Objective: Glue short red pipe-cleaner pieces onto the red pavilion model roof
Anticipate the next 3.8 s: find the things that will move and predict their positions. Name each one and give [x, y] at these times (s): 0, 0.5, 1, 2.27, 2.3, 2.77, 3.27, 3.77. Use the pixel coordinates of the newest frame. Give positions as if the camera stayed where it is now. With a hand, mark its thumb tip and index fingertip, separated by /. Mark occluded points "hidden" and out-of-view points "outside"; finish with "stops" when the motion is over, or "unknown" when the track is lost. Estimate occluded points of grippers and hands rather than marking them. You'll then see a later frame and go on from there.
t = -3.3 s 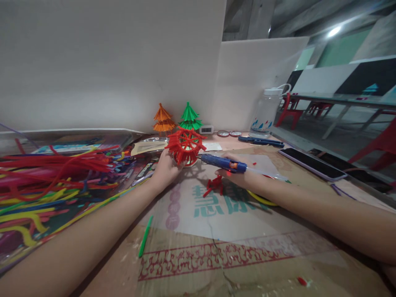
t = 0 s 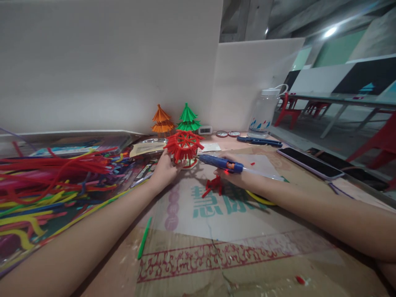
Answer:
blue hot glue gun: [221, 163] [221, 163] [223, 161] [223, 162] [224, 162] [225, 160] [223, 136] [218, 136]
left hand: [188, 159]/[185, 146] [189, 160]/[186, 149] stops
right hand: [213, 171]/[215, 165] [213, 171]/[215, 164] [215, 170]/[217, 162] [214, 170]/[215, 162] [214, 170]/[216, 162] [216, 169]/[219, 162] [219, 142]/[223, 143] [218, 145]/[221, 144]

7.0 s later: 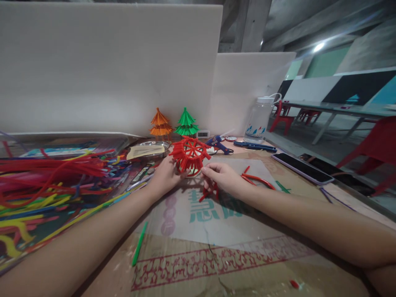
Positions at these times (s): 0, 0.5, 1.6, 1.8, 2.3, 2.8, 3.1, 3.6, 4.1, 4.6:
blue hot glue gun: [218, 144] [218, 144] [218, 144] [218, 144] [218, 144] [218, 144] [218, 144] [215, 141] [232, 133] [222, 156]
right hand: [198, 168]/[202, 177] [197, 169]/[202, 178] [200, 167]/[204, 175] [202, 167]/[205, 174] [224, 158]/[223, 160] [226, 162]/[224, 164] [227, 153]/[227, 149] [216, 151]/[219, 146] [224, 144]/[222, 144] [212, 169]/[215, 166]

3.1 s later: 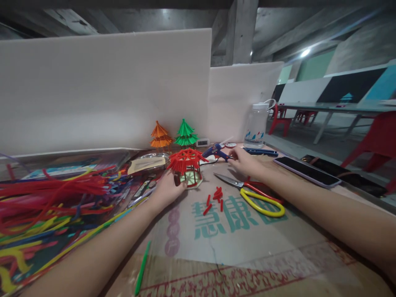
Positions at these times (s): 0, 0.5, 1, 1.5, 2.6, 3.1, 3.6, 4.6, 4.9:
blue hot glue gun: [216, 150] [215, 150] [231, 144] [222, 171] [221, 175] [221, 176] [220, 177] [220, 178] [232, 146]
right hand: [228, 160]/[228, 156] [217, 159]/[219, 154] [224, 152]/[222, 152] [214, 179]/[217, 176] [212, 184]/[213, 172] [212, 184]/[213, 173] [213, 184]/[212, 175] [211, 187]/[212, 177] [225, 151]/[224, 156]

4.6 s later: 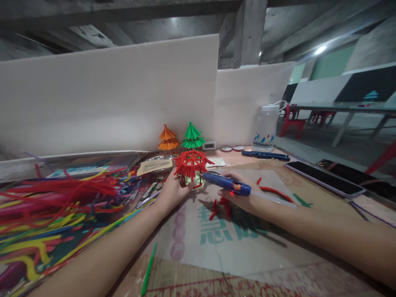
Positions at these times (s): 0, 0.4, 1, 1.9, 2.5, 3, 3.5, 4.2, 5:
blue hot glue gun: [226, 183] [239, 151] [223, 151] [227, 155] stops
short red pipe-cleaner piece: hidden hidden hidden hidden [217, 190] [210, 177] stops
right hand: [218, 192]/[218, 181] [231, 156]/[231, 161] [223, 157]/[228, 161] [231, 192]/[230, 195] [221, 189]/[220, 194] [212, 181]/[213, 186] [211, 183]/[214, 187] [212, 181]/[213, 187] [205, 180]/[211, 191]

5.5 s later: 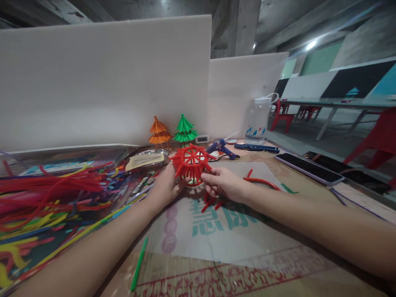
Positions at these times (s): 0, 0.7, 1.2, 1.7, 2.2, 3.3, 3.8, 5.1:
blue hot glue gun: [220, 148] [220, 148] [220, 148] [220, 148] [220, 148] [221, 146] [235, 150] [226, 168]
left hand: [189, 178]/[187, 160] [188, 178]/[188, 163] [188, 178]/[189, 163] [188, 177]/[187, 165] [189, 176]/[186, 162] [189, 178]/[185, 167] [186, 175]/[183, 165] [182, 172]/[182, 162]
right hand: [198, 176]/[201, 181] [198, 176]/[201, 180] [197, 177]/[202, 183] [194, 184]/[199, 190] [215, 153]/[223, 167] [222, 154]/[225, 150] [227, 157]/[225, 161] [216, 176]/[219, 172]

